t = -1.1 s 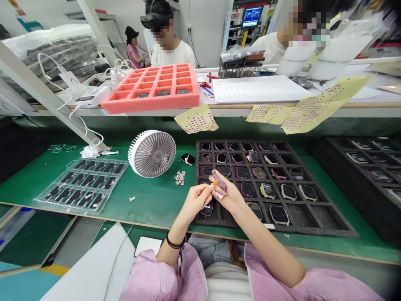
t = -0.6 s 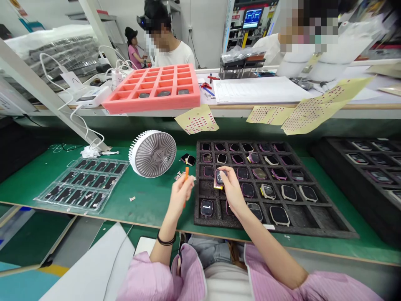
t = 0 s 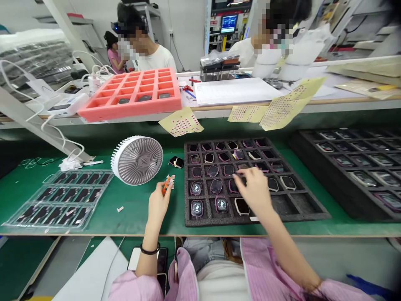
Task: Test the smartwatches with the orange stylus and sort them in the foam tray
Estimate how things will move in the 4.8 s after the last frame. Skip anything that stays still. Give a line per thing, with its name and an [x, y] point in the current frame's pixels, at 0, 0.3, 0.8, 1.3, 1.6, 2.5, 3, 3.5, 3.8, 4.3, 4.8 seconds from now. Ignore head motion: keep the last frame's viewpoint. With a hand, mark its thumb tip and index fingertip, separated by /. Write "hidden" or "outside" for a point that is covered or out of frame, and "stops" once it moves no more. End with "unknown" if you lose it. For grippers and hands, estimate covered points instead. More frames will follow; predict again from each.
orange stylus: [166, 186] [183, 182] [250, 189] [250, 187] [249, 188] [247, 187] [245, 189] [245, 188] [236, 187] [172, 184] [224, 188]
silver smartwatch: [272, 183] [272, 183] [266, 180] [258, 185] [256, 185] [254, 186] [253, 187] [251, 188] [249, 183] [278, 181] [278, 181]
left hand: [171, 185]/[169, 186] [188, 182]/[185, 179] [247, 190]/[249, 199] [249, 189]/[247, 205] [249, 189]/[246, 206] [251, 188]/[250, 204] [246, 189]/[244, 205] [246, 188]/[242, 204] [246, 187]/[236, 197] [178, 182]/[177, 189] [222, 188]/[224, 195]
right hand: [236, 176]/[237, 174] [267, 179]/[274, 183] [265, 172]/[260, 171] [253, 172]/[251, 180] [251, 172]/[249, 181] [246, 173]/[245, 184] [250, 173]/[249, 184] [247, 175]/[246, 186] [244, 177]/[243, 182] [279, 174]/[281, 176] [285, 171]/[284, 172]

